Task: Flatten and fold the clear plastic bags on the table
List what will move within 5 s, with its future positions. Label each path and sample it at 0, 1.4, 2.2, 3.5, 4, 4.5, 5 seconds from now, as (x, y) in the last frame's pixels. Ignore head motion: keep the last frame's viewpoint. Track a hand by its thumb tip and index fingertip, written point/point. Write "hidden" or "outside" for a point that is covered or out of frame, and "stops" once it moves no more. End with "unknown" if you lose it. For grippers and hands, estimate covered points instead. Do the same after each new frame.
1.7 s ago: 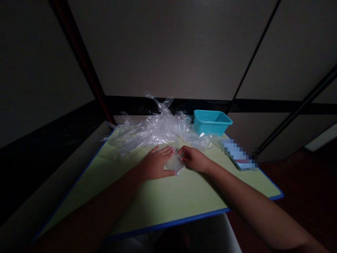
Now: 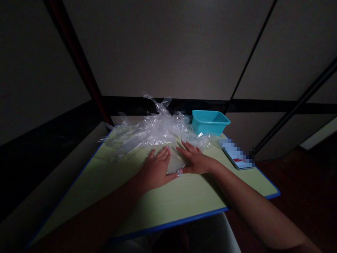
left hand: (178, 174)/(173, 153) (180, 177)/(170, 154) (190, 203)/(192, 169) unknown
right hand: (180, 174)/(177, 148) (180, 168)/(178, 146) (188, 168)/(183, 140) (186, 180)/(178, 147) (187, 179)/(179, 148) (185, 154)/(181, 144) (180, 157)/(175, 145)

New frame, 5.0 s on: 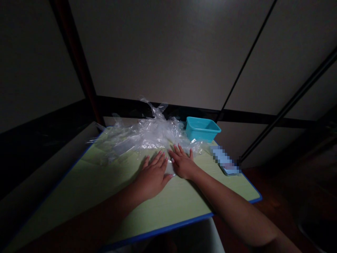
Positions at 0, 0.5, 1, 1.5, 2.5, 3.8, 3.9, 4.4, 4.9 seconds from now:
left hand: (171, 175)/(169, 160) (184, 189)/(177, 167) (182, 192)/(173, 168) (176, 185)/(165, 164) (176, 183)/(170, 162) (171, 176)/(168, 159) (170, 173)/(170, 159) (169, 176)/(171, 161) (160, 159)/(159, 155)

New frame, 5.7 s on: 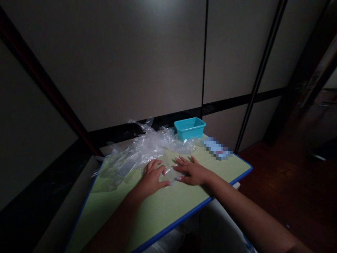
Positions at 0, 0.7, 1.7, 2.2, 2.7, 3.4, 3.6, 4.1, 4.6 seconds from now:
folded clear plastic bag: (171, 176) (179, 171) (180, 170) (179, 170) (177, 171) (174, 166) (168, 161) (174, 176) (177, 179)
left hand: (168, 184)/(164, 176) (173, 179)/(175, 177) (178, 188)/(183, 175) (176, 186)/(182, 172) (175, 182)/(179, 165) (172, 170)/(174, 161) (167, 165)/(171, 162) (172, 173)/(180, 170) (172, 175)/(178, 168)
right hand: (179, 180)/(172, 167) (189, 158)/(190, 157) (193, 152)/(191, 151) (185, 161)/(183, 163) (188, 158)/(183, 159) (193, 154)/(183, 150) (195, 152)/(188, 146) (184, 160)/(182, 158) (184, 162)/(189, 165)

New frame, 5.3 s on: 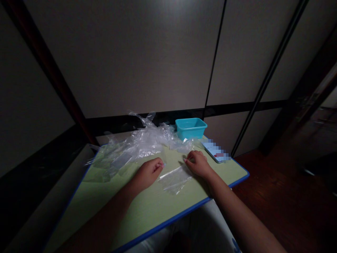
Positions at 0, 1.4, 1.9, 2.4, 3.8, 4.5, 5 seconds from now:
folded clear plastic bag: (175, 179) (178, 182) (177, 182) (177, 183) stops
left hand: (164, 166)/(163, 169) (162, 177)/(155, 173) stops
right hand: (185, 161)/(188, 160) (182, 173)/(182, 169) (176, 171)/(179, 172) (178, 163)/(180, 170) (179, 172)/(186, 172) (181, 174)/(186, 173) (183, 176)/(187, 172)

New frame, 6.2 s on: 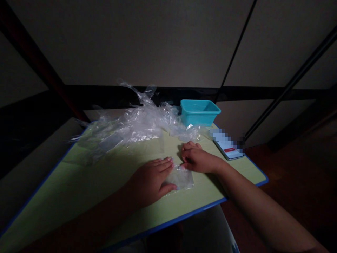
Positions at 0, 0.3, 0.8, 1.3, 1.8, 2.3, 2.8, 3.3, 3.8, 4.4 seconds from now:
left hand: (175, 190)/(178, 168) (175, 204)/(183, 173) (176, 208)/(183, 175) (175, 207)/(183, 178) (174, 203)/(181, 167) (174, 212)/(180, 165) (173, 213)/(180, 165) (174, 216)/(182, 168) (175, 184)/(179, 160) (172, 186)/(179, 161)
right hand: (182, 168)/(187, 165) (184, 167)/(186, 164) (181, 198)/(177, 169) (186, 191)/(183, 166) (193, 204)/(187, 176) (176, 189)/(179, 165) (183, 186)/(184, 163) (183, 187)/(181, 164) (179, 196)/(173, 173) (178, 203)/(169, 179)

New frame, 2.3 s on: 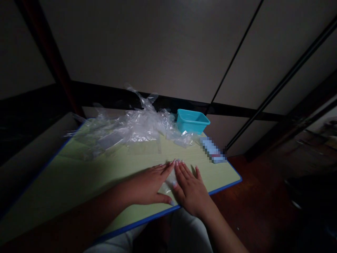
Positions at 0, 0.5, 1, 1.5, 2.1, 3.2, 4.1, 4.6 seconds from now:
left hand: (169, 204)/(176, 164) (168, 205)/(176, 164) (168, 208)/(177, 167) (171, 180)/(175, 160) (168, 182)/(175, 161) (162, 179)/(174, 173) (167, 190)/(164, 184) (168, 183)/(164, 184)
right hand: (172, 184)/(175, 164) (177, 183)/(178, 163) (177, 183)/(176, 164) (174, 190)/(169, 171) (172, 197)/(166, 176) (179, 210)/(173, 191) (175, 197)/(166, 193) (176, 193)/(178, 183)

